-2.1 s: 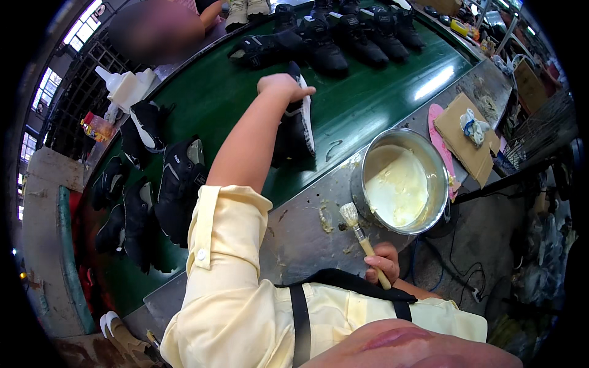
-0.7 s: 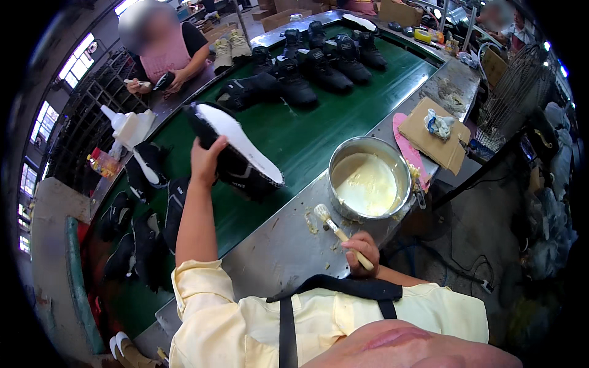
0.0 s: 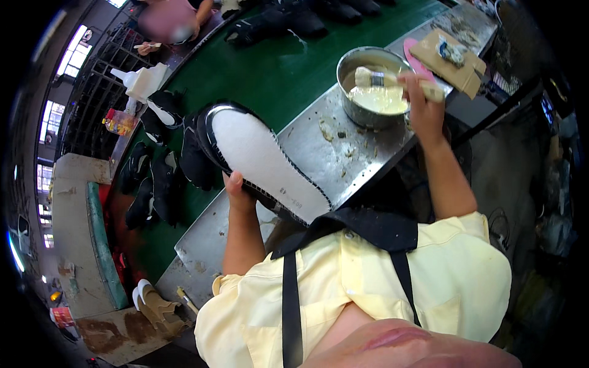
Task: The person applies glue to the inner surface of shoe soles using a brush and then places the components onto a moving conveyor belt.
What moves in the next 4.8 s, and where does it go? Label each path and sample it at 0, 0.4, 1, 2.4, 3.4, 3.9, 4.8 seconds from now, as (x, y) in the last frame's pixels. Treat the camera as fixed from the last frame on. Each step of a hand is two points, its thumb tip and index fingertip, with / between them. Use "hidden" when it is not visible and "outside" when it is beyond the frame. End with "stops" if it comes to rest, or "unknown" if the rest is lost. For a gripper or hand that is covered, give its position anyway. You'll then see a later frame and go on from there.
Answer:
wooden-handled glue brush: (398, 81) (380, 81) (387, 78) (314, 131) (358, 108) (367, 116) (332, 66)
black shoe with white underside: (262, 164) (271, 157) (278, 148) (287, 149) (288, 146) (294, 146) (307, 141)
left hand: (233, 173)/(244, 141) (249, 175)/(258, 134) (250, 159)/(270, 123) (246, 165)/(282, 116) (251, 168)/(281, 121) (255, 170)/(286, 122) (262, 153)/(298, 120)
right hand: (407, 80)/(398, 84) (378, 64)/(378, 77) (383, 63)/(383, 76) (329, 108)/(318, 111) (374, 99)/(365, 104) (393, 108)/(381, 115) (331, 58)/(330, 56)

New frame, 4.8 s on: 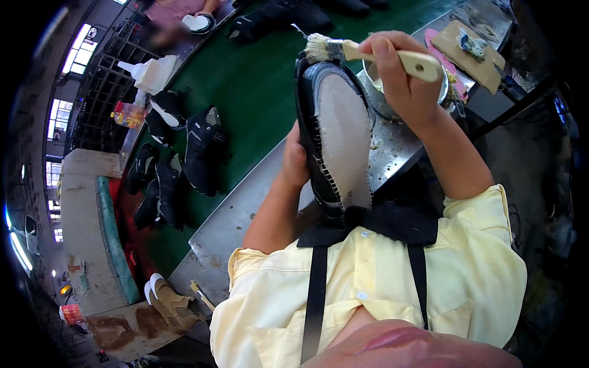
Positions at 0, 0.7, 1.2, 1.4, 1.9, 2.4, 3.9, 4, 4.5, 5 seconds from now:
wooden-handled glue brush: (370, 55) (361, 176) (369, 71) (378, 62) (407, 88) (424, 172) (384, 135) (384, 132) (388, 141) (387, 134)
black shoe with white underside: (337, 133) (318, 128) (327, 136) (334, 138) (331, 137) (327, 135) (239, 109) (228, 113) stops
black shoe with white underside: (260, 22) (260, 22) (260, 22) (260, 22) (260, 22) (260, 22) (260, 22) (260, 22) (251, 26) (287, 41)
left hand: (292, 146)/(325, 110) (267, 129)/(300, 110) (282, 126)/(322, 101) (290, 127)/(328, 104) unknown
right hand: (371, 47)/(367, 45) (376, 195)/(367, 183) (369, 63)/(359, 61) (378, 43)/(372, 47) (406, 81)/(409, 77) (435, 180)/(433, 179) (389, 156)/(387, 145) (389, 156)/(387, 144) (390, 164)/(388, 152) (390, 157)/(391, 148)

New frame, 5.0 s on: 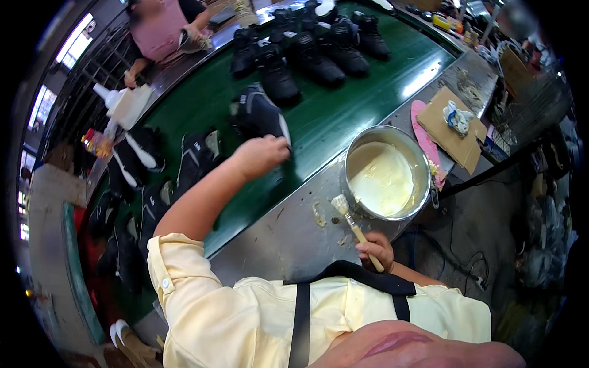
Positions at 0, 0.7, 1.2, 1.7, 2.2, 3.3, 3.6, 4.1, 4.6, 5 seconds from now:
wooden-handled glue brush: (357, 232) (357, 232) (358, 233) (358, 236) (395, 179) (435, 161) (367, 211) (353, 234) (399, 247) (335, 299)
black shoe with white underside: (262, 118) (268, 151) (240, 110) (246, 146) (264, 269) (295, 303) (291, 310) (286, 314) (287, 301) (286, 310)
left hand: (275, 157)/(277, 155) (271, 160)/(277, 128) (258, 129)/(233, 104) (234, 133)/(226, 122) (207, 244)/(236, 205) (271, 270)/(300, 215) (266, 269)/(309, 216) (268, 269)/(311, 217) (261, 261)/(302, 213) (258, 264)/(309, 220)
right hand: (357, 257)/(359, 247) (357, 256)/(359, 246) (358, 256)/(359, 247) (358, 254)/(359, 247) (402, 171)/(393, 172) (458, 148)/(444, 152) (395, 191)/(377, 195) (377, 218)/(362, 226) (421, 225)/(406, 234) (339, 302)/(339, 303)

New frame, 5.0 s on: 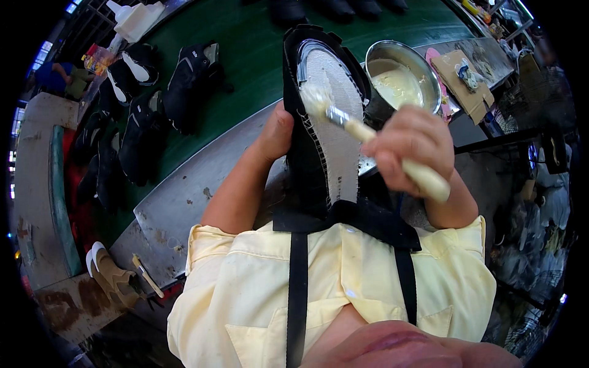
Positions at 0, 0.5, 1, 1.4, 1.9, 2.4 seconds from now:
wooden-handled glue brush: (370, 138) (425, 100) (385, 43) (414, 52) (365, 92) (386, 37)
left hand: (276, 113)/(327, 95) (284, 117)/(327, 96) (298, 115)/(335, 97) (291, 111)/(335, 94) (273, 87)/(314, 86) (282, 83)/(319, 81)
right hand: (373, 144)/(376, 141) (441, 82)/(425, 89) (401, 34)/(384, 36) (418, 37)/(405, 38) (382, 86)/(365, 89) (386, 25)/(374, 25)

